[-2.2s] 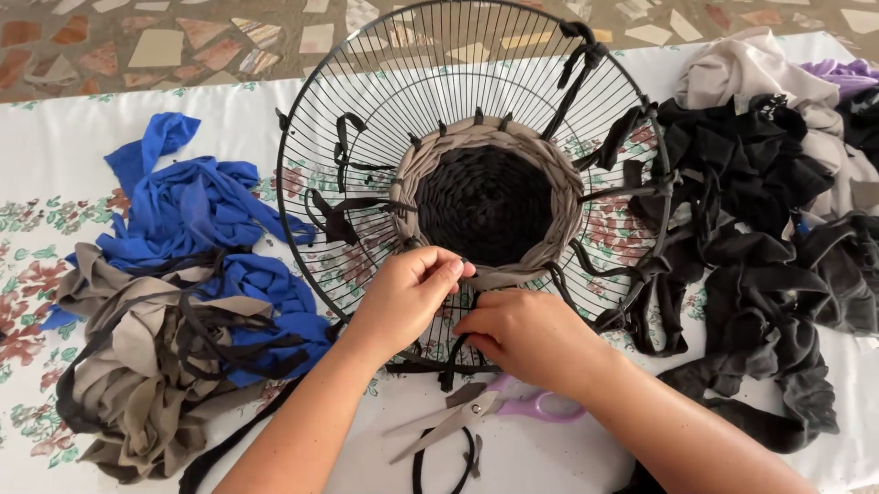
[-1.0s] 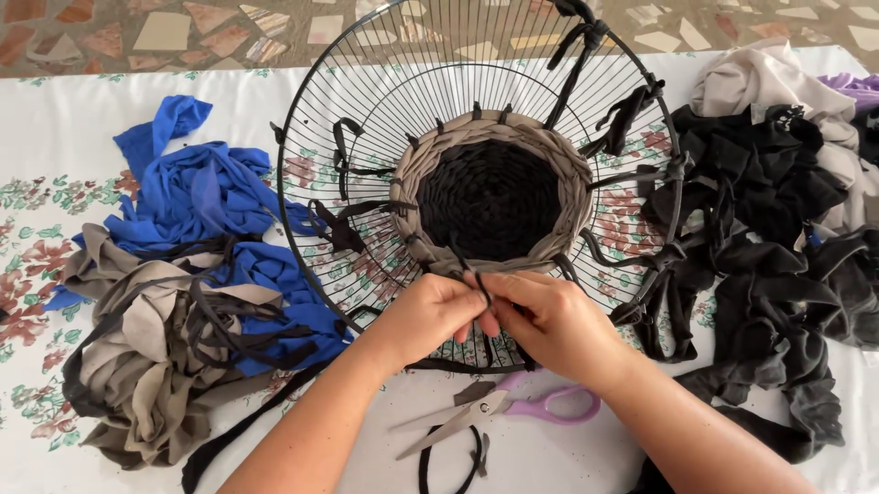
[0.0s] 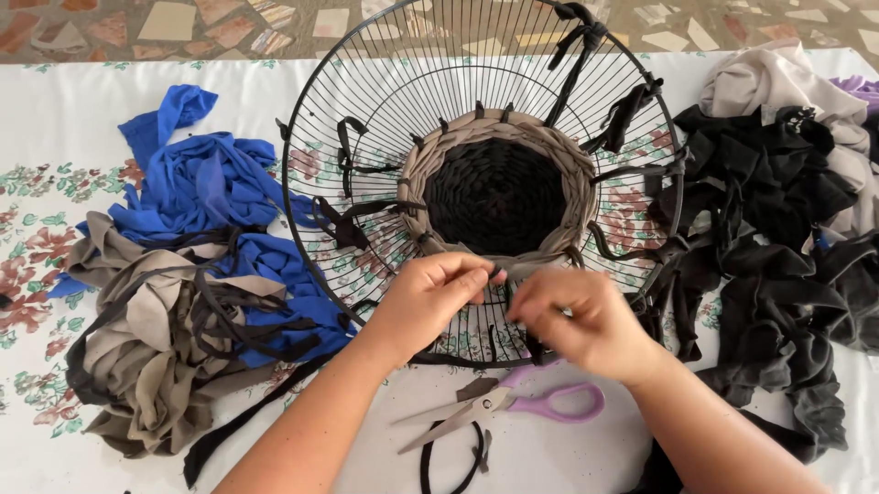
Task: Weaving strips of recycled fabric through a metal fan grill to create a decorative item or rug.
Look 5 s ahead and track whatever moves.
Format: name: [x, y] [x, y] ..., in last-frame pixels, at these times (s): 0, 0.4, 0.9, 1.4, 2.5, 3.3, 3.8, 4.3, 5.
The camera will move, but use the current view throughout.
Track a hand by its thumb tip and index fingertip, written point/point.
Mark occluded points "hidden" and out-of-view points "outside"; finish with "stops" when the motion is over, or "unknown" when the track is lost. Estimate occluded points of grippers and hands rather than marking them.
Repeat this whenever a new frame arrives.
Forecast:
left hand: [483, 276]/[498, 276] [483, 265]/[497, 271] [504, 308]/[489, 295] [481, 278]/[490, 276] [450, 233]/[449, 247] [458, 230]/[462, 239] [500, 292]/[470, 264] [506, 293]/[487, 297] [405, 214]/[413, 239]
right hand: [537, 302]/[533, 311] [538, 270]/[524, 247] [512, 305]/[513, 297] [510, 285]/[514, 265] [527, 285]/[529, 301] [522, 270]/[540, 262] [528, 256]/[531, 242] [534, 254]/[530, 243] [489, 341]/[506, 336]

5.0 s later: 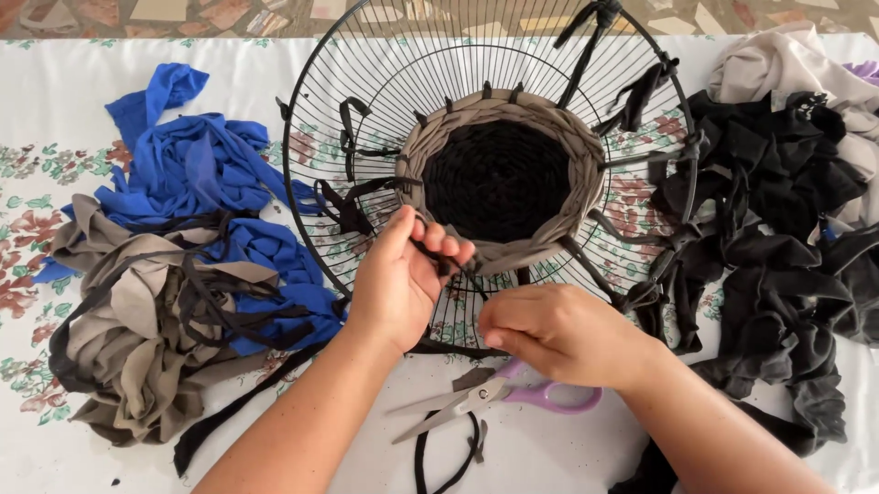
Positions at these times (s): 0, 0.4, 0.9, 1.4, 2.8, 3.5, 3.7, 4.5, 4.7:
black wire fan grill with woven fabric basket: [493, 166] [492, 163] [494, 164] [503, 175] [518, 183] [497, 168] [510, 180] [526, 180] [528, 171]
purple-handled scissors: [493, 390] [493, 390] [493, 390] [493, 390] [496, 398] [505, 409] [484, 377] [488, 331] [489, 317]
left hand: [406, 209]/[413, 235] [393, 216]/[394, 245] [396, 217]/[393, 247] [428, 230]/[421, 259] [481, 283]/[474, 274] [444, 235]/[446, 221] [418, 210]/[408, 193] [436, 237]/[429, 232] [437, 233]/[431, 229]
right hand: [491, 341]/[509, 336] [501, 301]/[533, 310] [502, 302]/[533, 313] [503, 314]/[533, 317] [548, 416]/[544, 380] [565, 427]/[543, 398] [543, 467]/[481, 458] [531, 363]/[481, 411] [526, 351]/[481, 392]

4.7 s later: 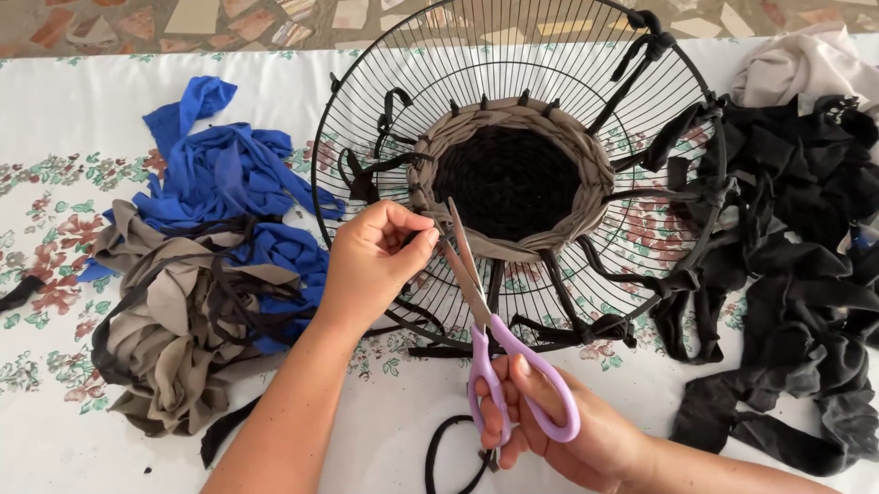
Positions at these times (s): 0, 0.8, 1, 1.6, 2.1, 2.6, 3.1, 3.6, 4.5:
black wire fan grill with woven fabric basket: [515, 172] [514, 174] [512, 185] [512, 185] [513, 183] [482, 173] stops
purple-handled scissors: [485, 320] [485, 309] [479, 325] [477, 390] [477, 373] stops
left hand: [433, 236]/[426, 232] [449, 257]/[441, 254] [424, 233]/[417, 228] [400, 210]/[397, 211] [511, 316]/[486, 318] [508, 285]/[510, 288] [517, 312]/[498, 320] [511, 316]/[502, 320] [508, 369]/[492, 340]
right hand: [520, 354]/[476, 396] [521, 342]/[487, 376] [509, 350]/[492, 385] [540, 420]/[529, 355] [549, 413]/[526, 385] [554, 333]/[529, 321] [533, 361]/[529, 347] [534, 357]/[511, 346] [534, 342]/[529, 326]

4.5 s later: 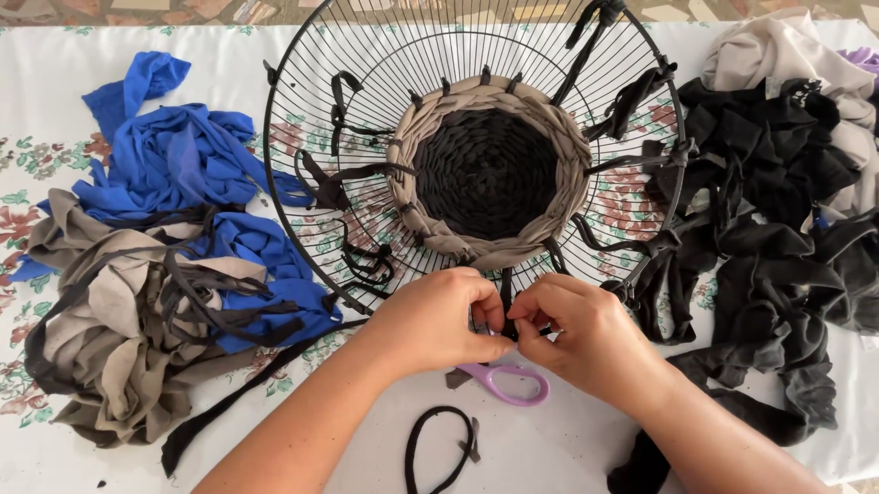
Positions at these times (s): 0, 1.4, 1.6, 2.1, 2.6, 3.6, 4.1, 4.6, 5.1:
purple-handled scissors: [470, 365] [470, 365] [470, 365] [470, 365] [470, 365] [470, 365] [470, 365] [471, 370] [489, 412]
left hand: [501, 359]/[484, 331] [495, 344]/[485, 330] [500, 344]/[485, 328] [492, 346]/[480, 331] [496, 343]/[482, 327] [507, 333]/[495, 319] [514, 358]/[525, 334] [477, 350]/[515, 335] [469, 308]/[502, 305]
right hand: [526, 332]/[522, 316] [525, 339]/[517, 325] [522, 337]/[518, 321] [530, 342]/[531, 330] [525, 339]/[527, 328] [522, 327]/[522, 313] [543, 321]/[540, 307] [526, 399]/[517, 348] [571, 410]/[553, 384]

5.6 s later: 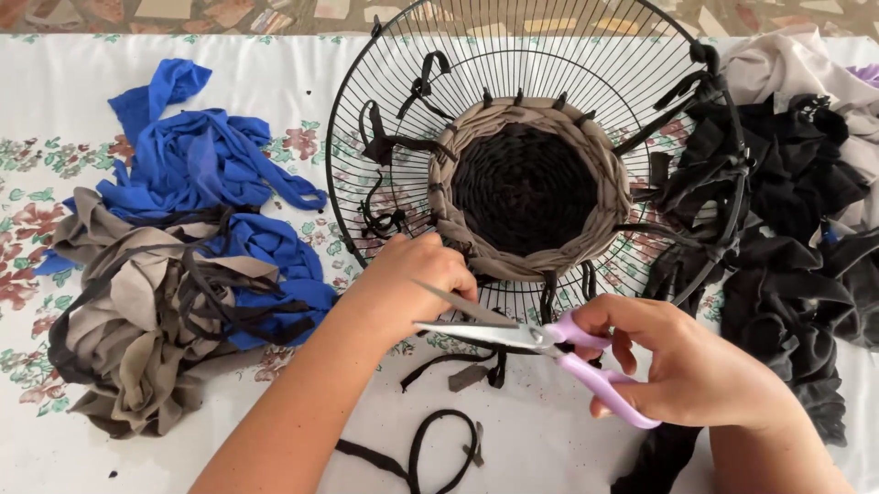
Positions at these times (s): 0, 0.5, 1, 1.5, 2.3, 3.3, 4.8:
black wire fan grill with woven fabric basket: [533, 176] [493, 167] [483, 167] [492, 164] [493, 167] stops
purple-handled scissors: [544, 339] [548, 248] [548, 238] [510, 242] [519, 223] [519, 234] [518, 410]
left hand: [450, 304]/[463, 306] [459, 317]/[466, 314] [407, 184]/[417, 174] [362, 151]/[371, 132] [395, 164]/[388, 121] [415, 179]/[406, 140] [489, 258]/[444, 285]
right hand: [587, 405]/[562, 332] [551, 310]/[567, 276] [551, 294]/[568, 256] [543, 299]/[556, 266] [549, 281]/[570, 246] [556, 286]/[576, 247] [587, 422]/[566, 362]

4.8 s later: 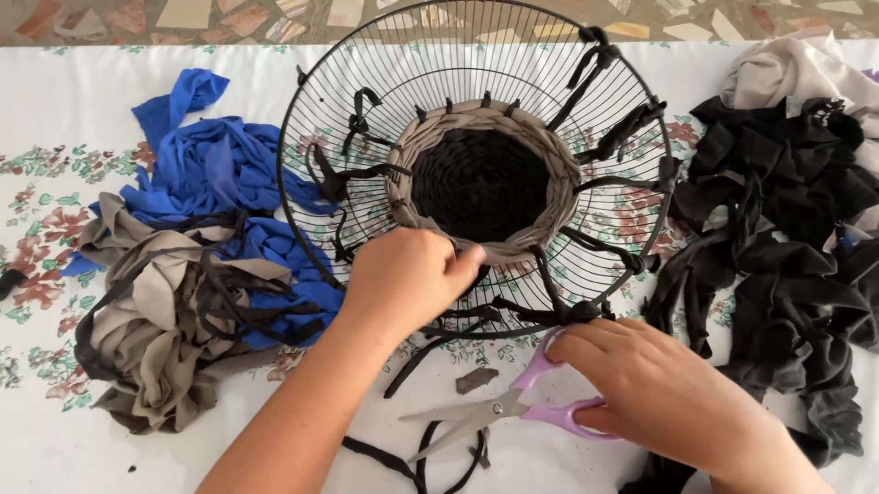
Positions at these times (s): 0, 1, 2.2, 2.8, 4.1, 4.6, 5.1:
black wire fan grill with woven fabric basket: [479, 172] [487, 170] [499, 183] [503, 191] [513, 155] stops
left hand: [480, 257]/[437, 284] [493, 298]/[478, 307] [475, 275]/[449, 149] [470, 277]/[478, 155] [484, 279]/[476, 270] [485, 286]/[482, 275] [482, 262]/[481, 252]
right hand: [578, 417]/[556, 357] [513, 303]/[512, 297] [519, 246]/[512, 155] [510, 188]/[520, 132] [522, 277]/[519, 277] [502, 282]/[503, 277] [503, 280]/[515, 271]

